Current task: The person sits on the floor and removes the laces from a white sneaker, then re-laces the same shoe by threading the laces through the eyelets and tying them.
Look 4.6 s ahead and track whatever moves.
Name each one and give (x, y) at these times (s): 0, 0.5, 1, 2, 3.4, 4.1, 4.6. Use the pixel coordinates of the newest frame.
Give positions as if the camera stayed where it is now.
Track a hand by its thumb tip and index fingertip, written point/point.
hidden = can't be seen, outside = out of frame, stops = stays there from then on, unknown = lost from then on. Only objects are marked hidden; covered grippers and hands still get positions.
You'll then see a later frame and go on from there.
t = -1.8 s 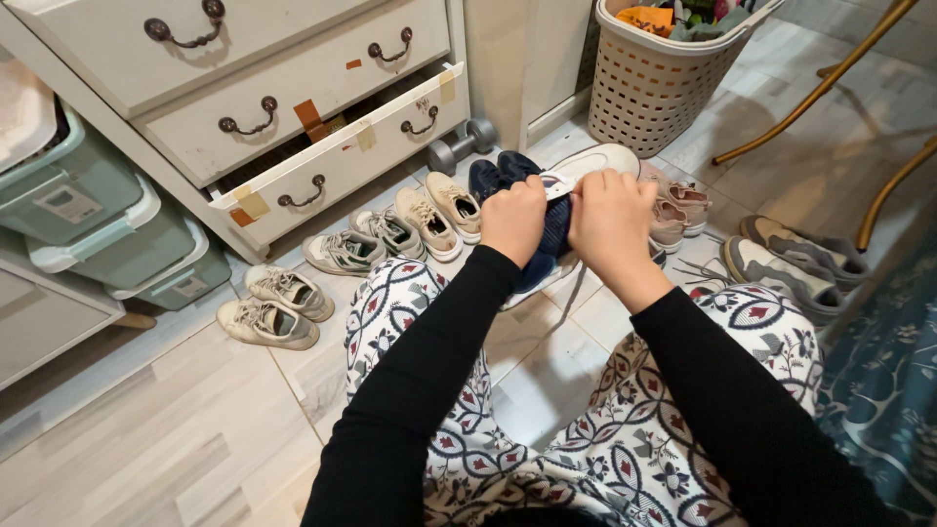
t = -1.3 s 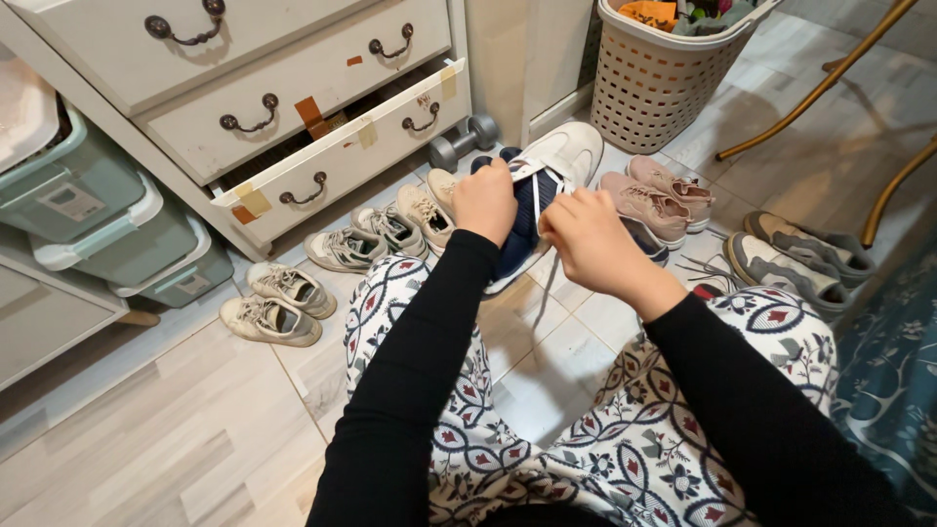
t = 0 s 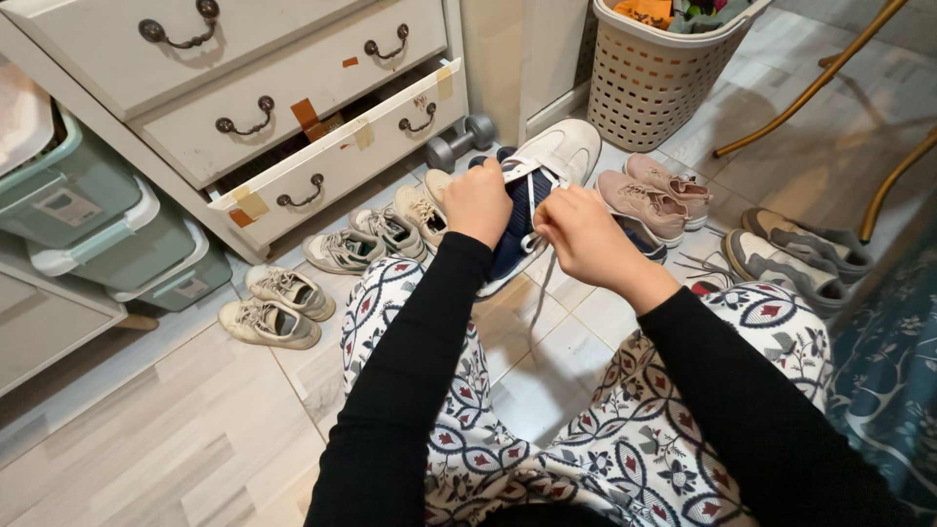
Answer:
white sneaker with navy tongue: (533, 198) (552, 211) (551, 209) (567, 216) (561, 209) (541, 195) (558, 209)
white shoelace: (545, 242) (560, 262) (561, 252) (558, 260) (567, 268) (556, 231) (554, 273)
left hand: (495, 180)/(494, 177) (529, 204)/(523, 199) (523, 198)/(522, 193) (547, 206)/(547, 191) (538, 195)/(548, 153) (512, 183)/(518, 152) (536, 198)/(533, 176)
right hand: (540, 228)/(544, 226) (545, 215)/(575, 200) (562, 196)/(566, 196) (566, 203)/(583, 199) (572, 195)/(581, 197) (565, 222)/(577, 221) (565, 200)/(577, 195)

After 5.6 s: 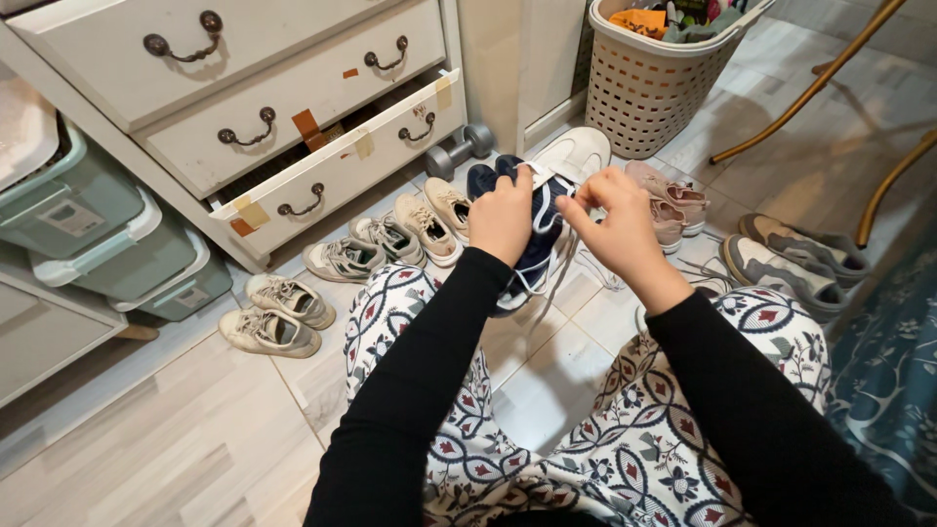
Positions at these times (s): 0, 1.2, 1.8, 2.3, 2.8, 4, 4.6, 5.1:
white shoelace: (556, 242) (564, 251) (555, 289) (555, 290) (557, 282) (548, 284) (552, 270) (563, 260)
left hand: (518, 197)/(520, 169) (521, 196)/(522, 187) (538, 208)/(538, 186) (525, 206)/(527, 199) (528, 212)/(529, 202) (528, 214)/(528, 199) (522, 206)/(526, 179) (521, 207)/(531, 182)
right hand: (562, 207)/(583, 209) (570, 224)/(580, 220) (561, 210)/(573, 204) (556, 218)/(562, 213) (560, 228)/(568, 227) (557, 230)/(566, 229) (558, 212)/(570, 188) (577, 207)/(585, 194)

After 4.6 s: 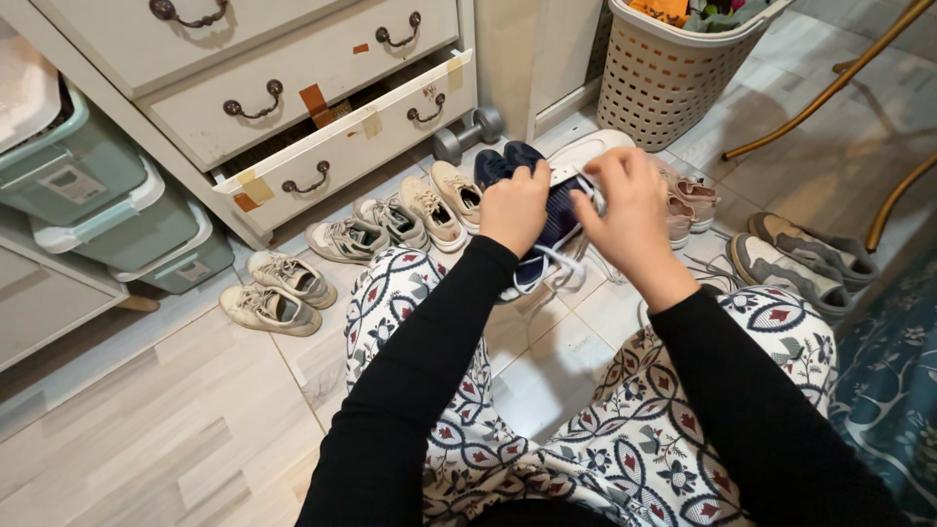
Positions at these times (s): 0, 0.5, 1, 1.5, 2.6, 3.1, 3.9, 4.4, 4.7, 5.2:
white sneaker with navy tongue: (559, 205) (566, 208) (559, 208) (557, 213) (553, 197) (555, 185) (555, 175) (567, 181) (566, 181) (567, 195)
white shoelace: (565, 261) (576, 250) (576, 247) (575, 247) (576, 226) (573, 224) (565, 241) (577, 240) (582, 260) (577, 274)
left hand: (535, 194)/(541, 166) (535, 194)/(546, 169) (530, 193)/(537, 182) (529, 196)/(533, 185) (518, 188)/(521, 177) (518, 171)/(522, 155) (523, 170)/(523, 155) (538, 172)/(538, 140) (537, 175)/(537, 150) (540, 184)/(538, 159)
right hand: (574, 200)/(588, 176) (592, 196)/(602, 184) (600, 218)/(585, 208) (598, 232)/(580, 222) (634, 170)/(631, 172) (610, 204)/(611, 195) (563, 227)/(555, 208) (586, 196)/(610, 176) (590, 194)/(589, 168) (584, 181)/(595, 179)

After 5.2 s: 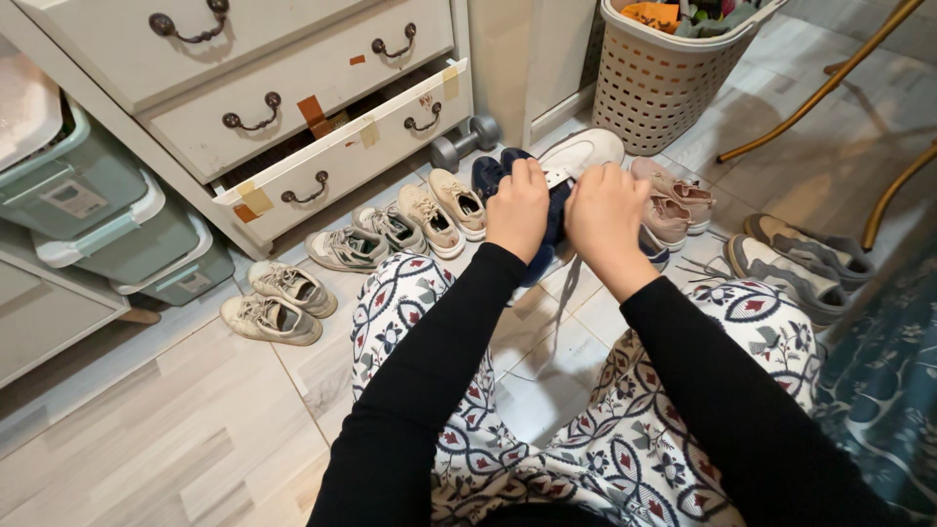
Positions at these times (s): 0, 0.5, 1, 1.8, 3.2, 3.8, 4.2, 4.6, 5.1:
white sneaker with navy tongue: (559, 198) (564, 195) (567, 206) (523, 194) (511, 176) (515, 178) (518, 164) (532, 154) (509, 164)
white shoelace: (571, 275) (574, 283) (591, 235) (527, 254) (513, 194) (521, 193) (519, 186) (542, 178) (518, 187)
left hand: (532, 188)/(529, 163) (543, 186)/(539, 170) (546, 193)/(552, 177) (556, 171)/(564, 180) (507, 175)/(516, 162) (512, 173)/(520, 164) (515, 159)/(520, 154) (529, 159)/(534, 152) (520, 159)/(527, 151)
right hand: (575, 184)/(586, 181) (585, 185)/(589, 185) (592, 201)/(589, 195) (547, 247)/(548, 228) (530, 180)/(531, 173) (536, 174)/(528, 167) (537, 169)/(534, 166) (561, 133)/(566, 127) (542, 175)/(531, 162)

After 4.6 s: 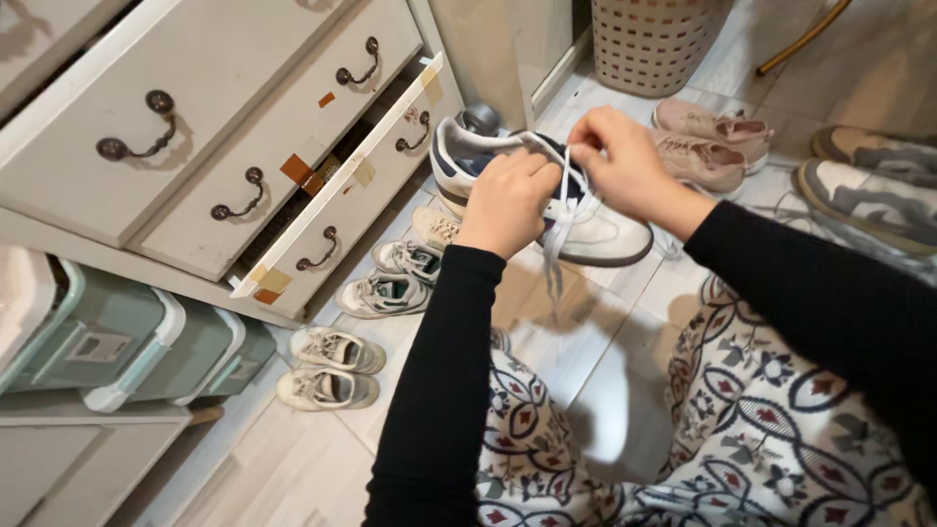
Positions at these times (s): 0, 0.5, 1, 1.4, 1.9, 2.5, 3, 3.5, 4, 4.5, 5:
white sneaker with navy tongue: (545, 193) (519, 208) (521, 193) (541, 200) (550, 207) (552, 187) (533, 192) (545, 188) (532, 195) (542, 190) (533, 194)
white shoelace: (562, 212) (537, 234) (548, 222) (572, 202) (562, 224) (578, 200) (549, 231) (571, 207) (544, 234) (560, 219) (547, 230)
right hand: (573, 152)/(578, 143) (562, 211)/(545, 202) (570, 171)/(563, 168) (580, 134)/(581, 128) (576, 191)/(570, 183) (618, 115)/(622, 107) (584, 215)/(567, 206) (604, 125)/(599, 125) (574, 214)/(561, 203) (595, 146)/(597, 140) (584, 184)/(570, 167)

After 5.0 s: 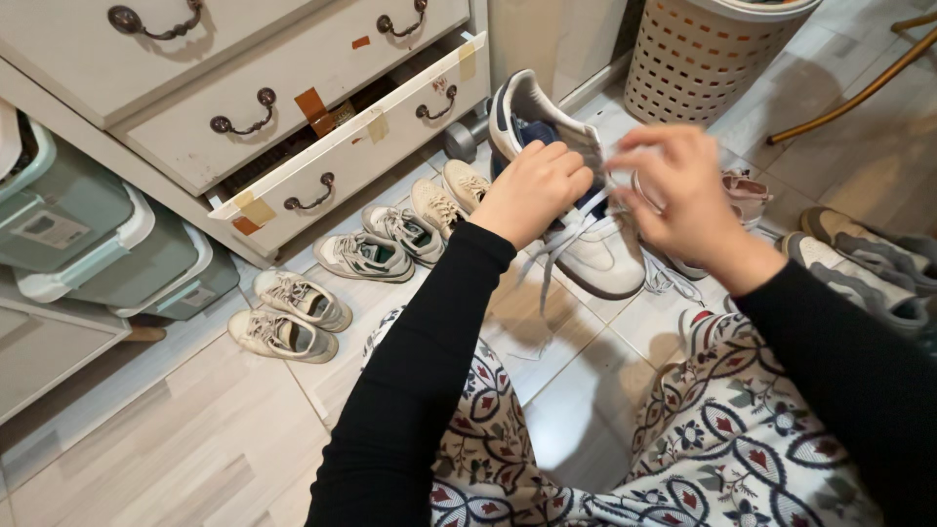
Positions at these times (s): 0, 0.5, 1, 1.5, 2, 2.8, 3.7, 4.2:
white sneaker with navy tongue: (568, 190) (582, 194) (572, 202) (580, 203) (572, 173) (578, 191) (559, 167) (533, 158)
white shoelace: (574, 230) (592, 228) (578, 235) (584, 230) (591, 203) (589, 249) (580, 218) (573, 218)
left hand: (576, 188)/(571, 190) (587, 194)/(584, 194) (579, 197)/(575, 197) (581, 200)/(580, 199) (580, 171)/(575, 173) (605, 206)/(599, 205) (573, 183)/(569, 182) (568, 168)/(564, 168)
right hand: (623, 194)/(615, 172) (631, 177)/(628, 173) (638, 182)/(636, 156) (621, 188)/(618, 183) (648, 147)/(648, 151) (612, 212)/(610, 211) (616, 202)/(620, 177) (606, 229)/(590, 208)

